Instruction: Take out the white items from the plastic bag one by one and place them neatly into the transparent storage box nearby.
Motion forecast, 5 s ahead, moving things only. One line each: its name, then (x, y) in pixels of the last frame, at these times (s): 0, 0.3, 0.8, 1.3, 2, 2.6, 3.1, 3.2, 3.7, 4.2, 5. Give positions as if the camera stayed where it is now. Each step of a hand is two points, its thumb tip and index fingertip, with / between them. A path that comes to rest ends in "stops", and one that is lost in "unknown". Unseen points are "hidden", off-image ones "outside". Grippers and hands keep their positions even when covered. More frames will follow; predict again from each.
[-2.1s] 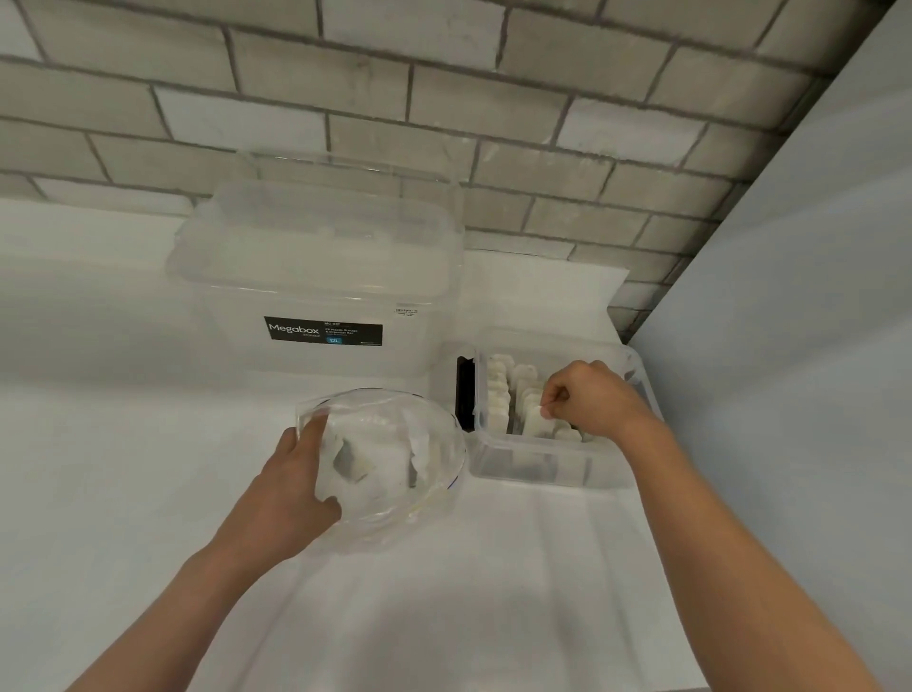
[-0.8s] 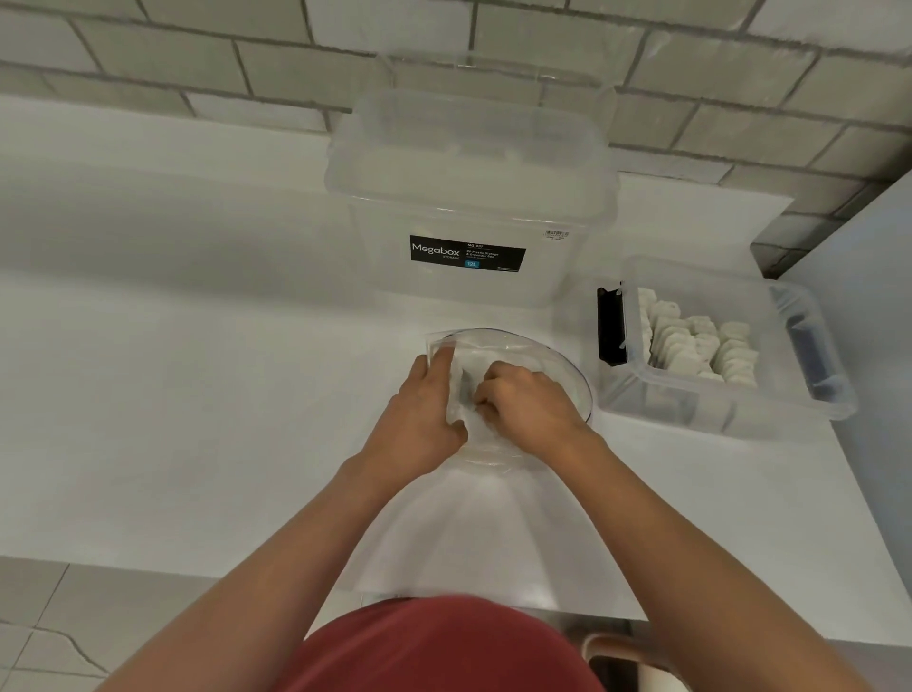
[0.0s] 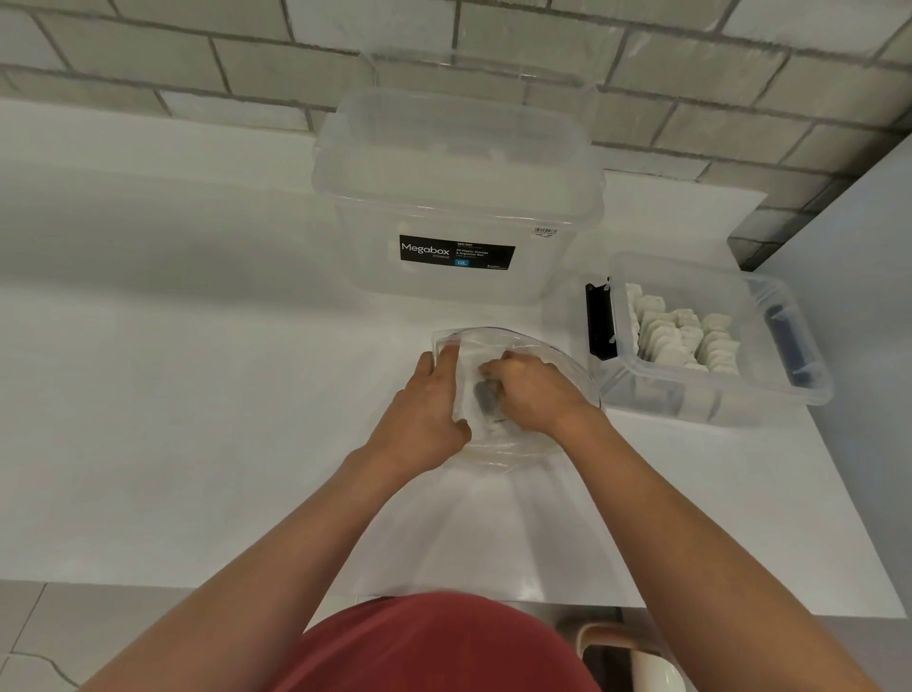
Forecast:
clear plastic zip bag: (506, 397) (507, 394) (495, 382) (508, 379) (506, 377) (512, 391) (494, 387) (497, 387) (508, 390) (499, 369) (499, 370)
small white square packet: (487, 398) (487, 406) (515, 400) (751, 257) (693, 317) (701, 316) (701, 316) (701, 316) (701, 316) (701, 316) hidden
small white square packet: hidden hidden hidden hidden hidden hidden (453, 374) (453, 374) (459, 369) (466, 364) (738, 280)
left hand: (462, 423)/(458, 345) (463, 420)/(455, 335) (464, 412)/(454, 325) (469, 410)/(458, 322) (464, 407)/(453, 324) (465, 423)/(470, 336) (441, 416)/(449, 338) (442, 420)/(450, 338) (450, 420)/(466, 345) (458, 412)/(447, 328) (460, 411)/(442, 324)
right hand: (498, 383)/(490, 379) (500, 390)/(491, 389) (532, 391)/(524, 375) (775, 253)/(777, 246) (702, 299)/(715, 298) (519, 408)/(516, 416) (502, 390)/(488, 386) (488, 375)/(478, 376) (463, 348)/(461, 366) (472, 354)/(470, 359) (769, 279)/(765, 271)

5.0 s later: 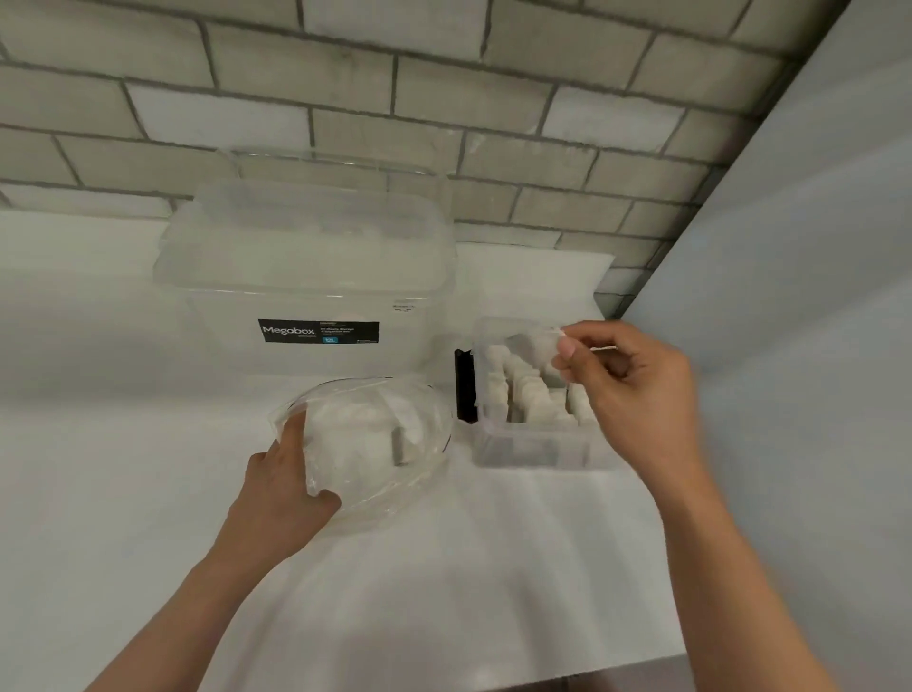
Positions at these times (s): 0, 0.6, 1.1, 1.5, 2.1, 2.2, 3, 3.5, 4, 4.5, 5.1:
clear plastic zip bag: (368, 447) (377, 444) (379, 446) (372, 464) (368, 471) (371, 471) (340, 453) (365, 449) (374, 436) (374, 436) (377, 447)
small white square packet: (543, 348) (559, 373) (562, 374) (562, 374) (562, 374) (562, 374) (562, 374) hidden hidden hidden hidden
small white square packet: hidden hidden hidden hidden hidden hidden (360, 426) (516, 352) (568, 384) (563, 383) (559, 387)
left hand: (328, 496)/(303, 406) (332, 497)/(303, 405) (337, 500)/(314, 411) (349, 511)/(320, 420) (354, 517)/(319, 419) (354, 517)/(320, 421) (339, 497)/(298, 407) (343, 499)/(302, 405) (342, 488)/(305, 396) (341, 491)/(301, 398) (347, 498)/(314, 404)
right hand: (568, 345)/(563, 339) (579, 364)/(568, 365) (569, 348)/(581, 344) (399, 471)/(394, 482) (418, 454)/(387, 436) (402, 455)/(381, 440) (383, 417)/(373, 417) (537, 346)/(534, 340) (584, 374)/(575, 372) (581, 363)/(583, 363) (444, 399)/(442, 398)

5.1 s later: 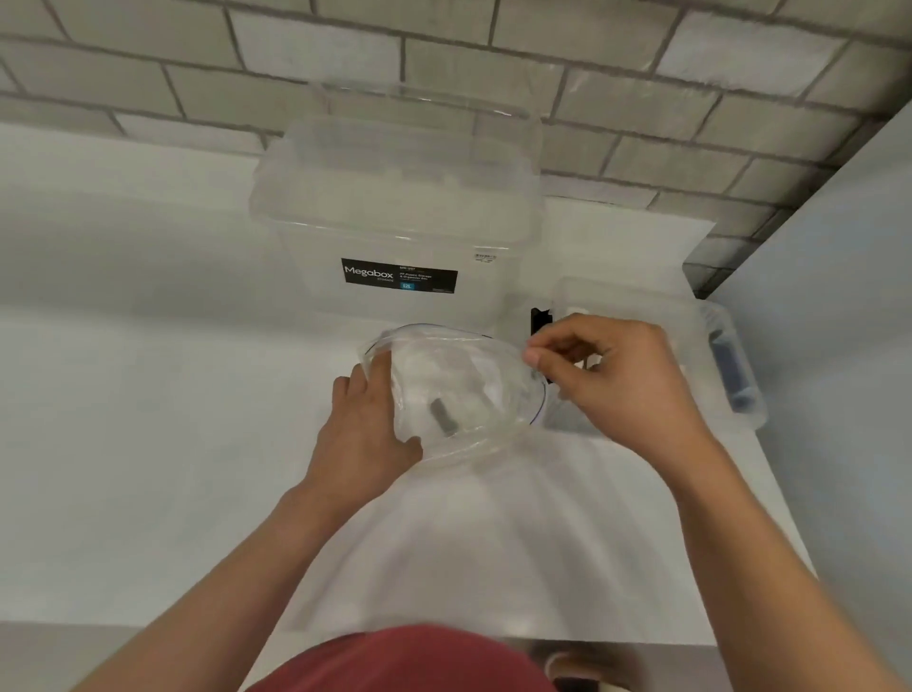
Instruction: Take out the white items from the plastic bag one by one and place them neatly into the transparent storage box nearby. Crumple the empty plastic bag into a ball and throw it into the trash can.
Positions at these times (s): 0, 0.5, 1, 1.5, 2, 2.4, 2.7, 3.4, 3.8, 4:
clear plastic zip bag: (456, 392) (451, 414) (434, 402) (455, 393) (466, 392) (468, 393) (465, 382) stops
small clear storage box with black latches: (656, 357) (656, 357) (656, 357) (656, 357) (656, 357) (656, 357) (656, 357) (656, 357) (648, 343) (641, 303)
small white square packet: (446, 415) (447, 429) (439, 406) (559, 329) (674, 365) (648, 365) (666, 359) stops
left hand: (418, 439)/(393, 345) (415, 460)/(395, 361) (417, 447)/(393, 352) (419, 439)/(391, 341) (428, 435)/(402, 341) (429, 432)/(420, 346) (452, 402)/(435, 352) (587, 394)/(556, 324) (613, 369)/(553, 313) (616, 313)/(560, 283)
right hand: (530, 352)/(528, 351) (447, 414)/(446, 410) (448, 388)/(441, 390) (594, 322)/(586, 322) (693, 348)/(686, 351) (670, 349)/(662, 351) (685, 343)/(689, 330) (718, 423)/(789, 375) (716, 387)/(753, 343) (707, 330)/(723, 308)

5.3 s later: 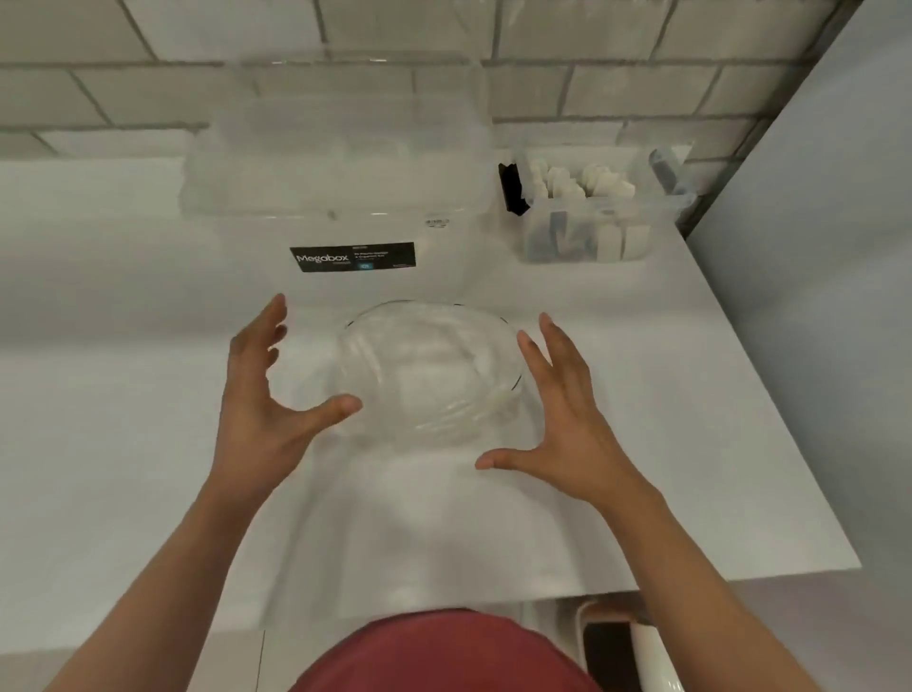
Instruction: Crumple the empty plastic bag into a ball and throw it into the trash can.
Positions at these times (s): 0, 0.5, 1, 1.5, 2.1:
clear plastic zip bag: (430, 371) (394, 388) (486, 417) outside (627, 682)
left hand: (365, 400)/(291, 303) (392, 441)/(396, 372) (497, 426)/(498, 355) outside (587, 674)/(611, 630)
right hand: (479, 459)/(524, 332) (449, 414)/(429, 405) (517, 473)/(535, 456) outside outside/(632, 691)

